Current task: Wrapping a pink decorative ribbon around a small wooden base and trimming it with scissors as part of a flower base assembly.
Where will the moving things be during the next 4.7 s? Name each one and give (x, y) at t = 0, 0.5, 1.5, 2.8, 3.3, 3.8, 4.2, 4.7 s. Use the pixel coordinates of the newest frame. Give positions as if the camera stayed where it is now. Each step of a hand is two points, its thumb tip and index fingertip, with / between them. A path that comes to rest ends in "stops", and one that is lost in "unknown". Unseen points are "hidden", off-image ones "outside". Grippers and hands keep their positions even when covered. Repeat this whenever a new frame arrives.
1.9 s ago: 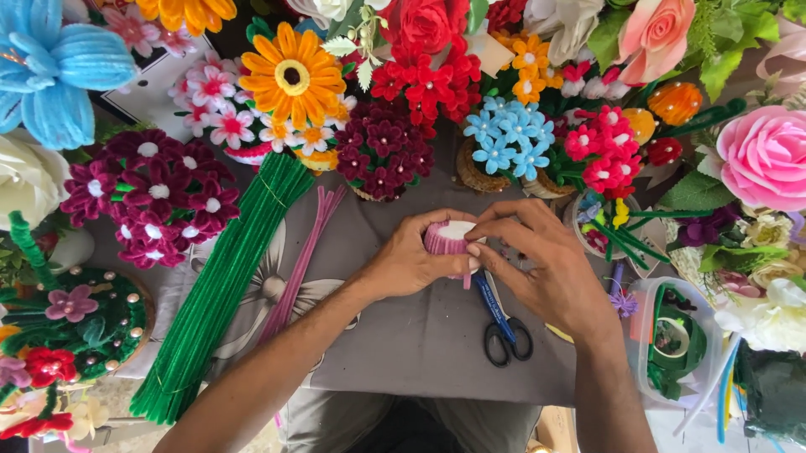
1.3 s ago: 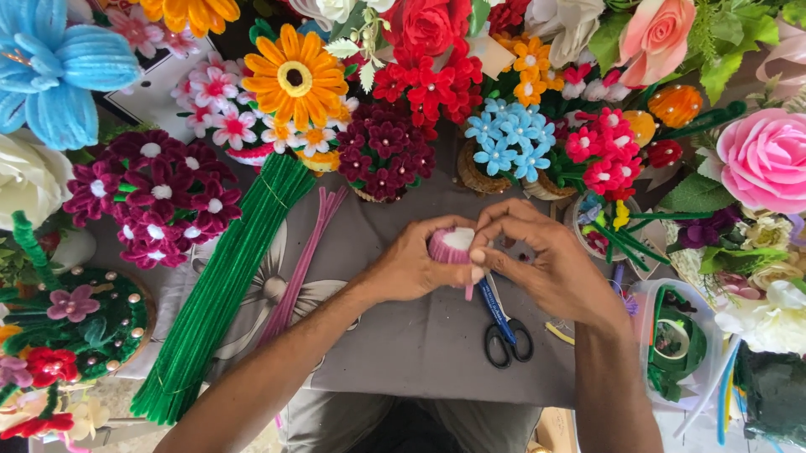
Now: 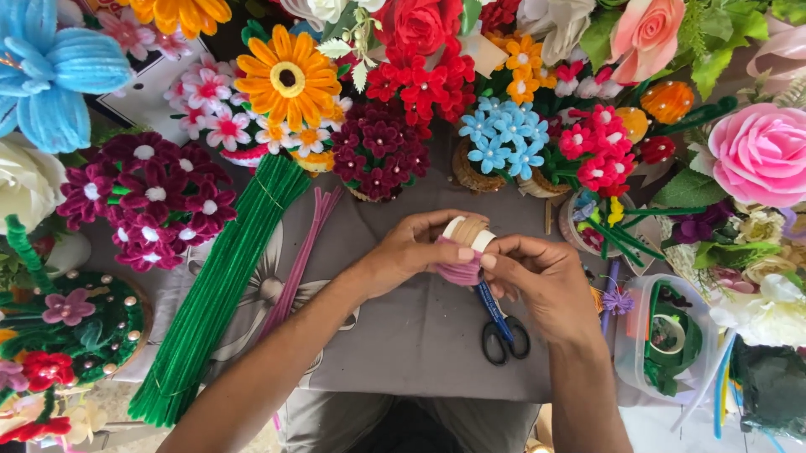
small round white and wooden base wrapped in pink: (463, 248) (461, 229) (470, 236) (465, 237) (464, 238) (464, 236) (458, 232) (448, 233)
pink pipe cleaner: hidden hidden hidden (291, 287) (281, 290) (249, 268) (421, 226) (530, 294)
left hand: (475, 248)/(484, 220) (472, 247)/(467, 197) (482, 265)/(478, 204) (483, 264)/(473, 208) (482, 262)/(473, 207) (481, 259)/(473, 204) (468, 258)/(464, 217) (455, 236)/(463, 213)
right hand: (480, 258)/(484, 260) (485, 251)/(489, 242) (490, 255)/(485, 261) (300, 250)/(316, 263) (289, 243)/(294, 250) (246, 206)/(251, 198) (468, 93)/(462, 114) (505, 246)/(519, 242)

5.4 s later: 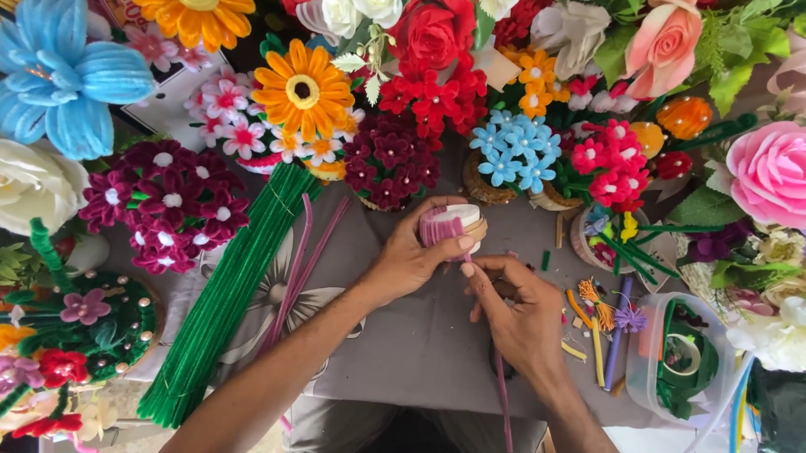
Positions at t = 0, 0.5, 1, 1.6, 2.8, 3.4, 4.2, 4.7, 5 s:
small round white and wooden base wrapped in pink: (451, 228) (450, 229) (450, 230) (449, 232) (442, 240) (444, 243) (448, 234) (466, 264) (467, 264)
pink pipe cleaner: (496, 346) (487, 346) (488, 348) (483, 346) (476, 354) (476, 355) (467, 344) (588, 366) (592, 355)
left hand: (469, 241)/(466, 210) (472, 249)/(460, 206) (472, 249)/(462, 207) (468, 246)/(462, 208) (469, 257)/(467, 220) (471, 271)/(470, 232) (461, 231)/(465, 206) (468, 265)/(483, 233) (467, 257)/(484, 235)
right hand: (469, 270)/(468, 274) (466, 266)/(460, 276) (466, 266)/(460, 276) (470, 268)/(469, 268) (464, 236)/(457, 231) (464, 249)/(463, 256) (457, 263)/(451, 262) (483, 283)/(475, 286) (492, 283)/(485, 290)

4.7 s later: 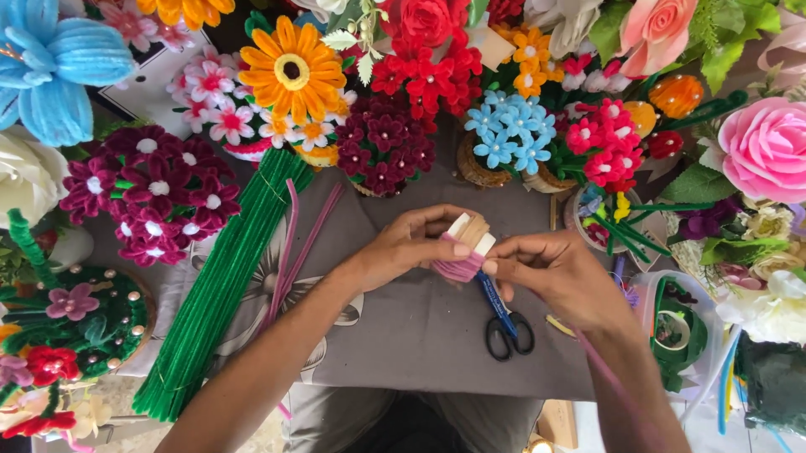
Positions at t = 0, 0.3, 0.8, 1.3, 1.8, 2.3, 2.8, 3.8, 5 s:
small round white and wooden base wrapped in pink: (463, 247) (464, 247) (462, 254) (463, 252) (465, 253) (465, 246) (462, 250) (449, 236) (448, 228)
pink pipe cleaner: (586, 342) (591, 331) (595, 327) (594, 324) (594, 326) (592, 326) (588, 323) (536, 266) (544, 247)
blue-handled wire cutters: (494, 296) (494, 296) (494, 296) (494, 296) (494, 296) (494, 296) (494, 296) (494, 296) (516, 292)
left hand: (466, 248)/(479, 216) (464, 239)/(480, 218) (461, 248)/(478, 225) (460, 251)/(480, 224) (464, 267)/(481, 221) (464, 272)/(480, 216) (464, 254)/(478, 215) (454, 243)/(466, 214) (457, 239)/(460, 205)
right hand: (481, 265)/(473, 268) (490, 264)/(483, 271) (487, 271)/(485, 281) (488, 269)/(484, 279) (487, 270)/(483, 280) (493, 262)/(487, 273) (488, 271)/(480, 277) (634, 243)/(622, 239) (517, 324)/(512, 286)

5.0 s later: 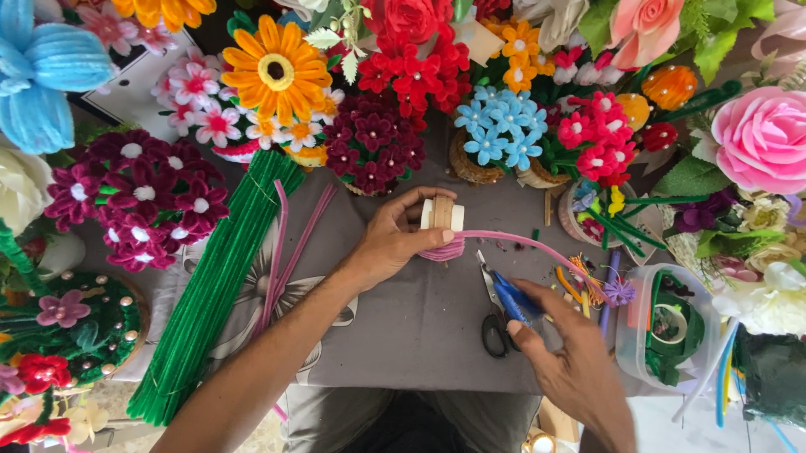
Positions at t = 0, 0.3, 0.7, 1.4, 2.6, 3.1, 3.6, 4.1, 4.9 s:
pink pipe cleaner: (535, 245) (534, 246) (535, 245) (533, 246) (558, 284) (558, 284) (558, 284) (542, 270) (506, 279)
blue-handled wire cutters: (506, 292) (487, 290) (486, 288) (486, 290) (480, 289) (470, 298) stops
left hand: (450, 237)/(454, 203) (451, 237)/(453, 203) (452, 238)/(453, 203) (452, 241)/(454, 206) (450, 235)/(451, 201) (454, 239)/(452, 199) (459, 251)/(457, 197) (450, 232)/(458, 194) (457, 238)/(457, 208)
right hand: (513, 322)/(508, 284) (500, 309)/(474, 293) (500, 305)/(476, 283) (503, 302)/(477, 290) (468, 318)/(497, 269) (468, 247)/(474, 238) (469, 247)/(468, 251) (493, 253)/(489, 249) (486, 262)/(493, 247)

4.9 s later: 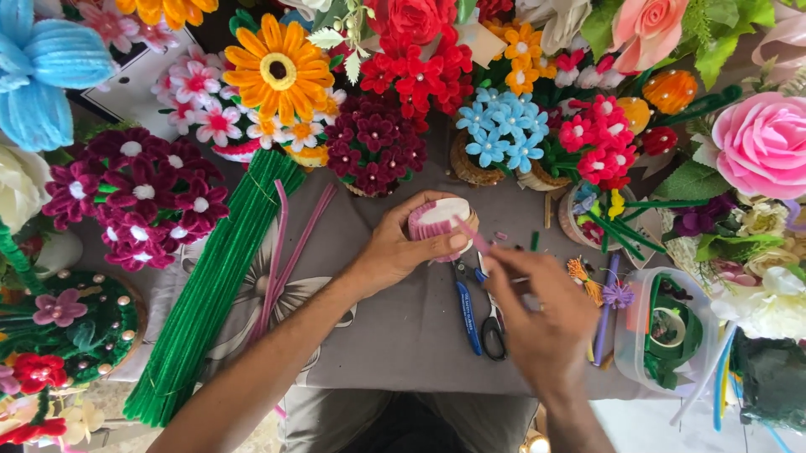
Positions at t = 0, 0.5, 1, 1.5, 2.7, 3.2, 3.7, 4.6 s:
pink pipe cleaner: (510, 283) (469, 314) (445, 325) (440, 330) (449, 325) (481, 324) (519, 268) (521, 234)
blue-handled wire cutters: (474, 297) (474, 297) (474, 297) (474, 297) (474, 297) (474, 297) (474, 297) (504, 295)
left hand: (460, 241)/(459, 211) (461, 244)/(461, 215) (462, 247)/(462, 219) (463, 259)/(468, 227) (460, 227)/(459, 202) (451, 224)/(464, 200) (456, 256)/(461, 214) (452, 233)/(447, 200)
right hand: (489, 265)/(496, 250) (455, 275)/(459, 264) (467, 277)/(472, 257) (464, 249)/(460, 235) (443, 259)/(440, 263) (456, 255)/(453, 256) (488, 263)/(497, 244) (509, 310)/(497, 278)

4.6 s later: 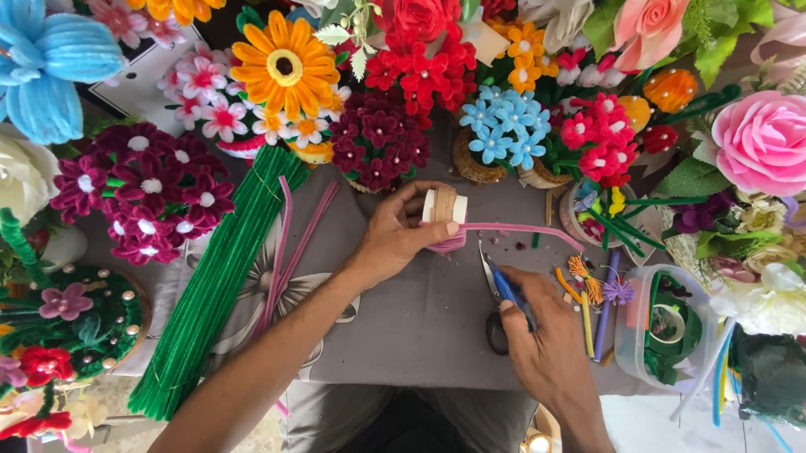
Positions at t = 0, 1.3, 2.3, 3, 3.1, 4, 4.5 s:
pink pipe cleaner: (523, 229) (517, 224) (523, 228) (523, 228) (523, 228) (561, 230) (493, 260)
blue-handled wire cutters: (506, 289) (494, 278) (485, 290) stops
left hand: (454, 229)/(449, 197) (460, 237)/(452, 197) (460, 234)/(458, 194) (471, 251)/(465, 193) (472, 252)/(465, 191) (466, 244)/(458, 196) (460, 228)/(458, 194)
right hand: (510, 304)/(499, 274) (502, 280)/(478, 289) (476, 250)/(483, 240) (476, 245)/(473, 246) (475, 249)/(473, 246) (533, 204)/(542, 189) (466, 250)/(473, 238)

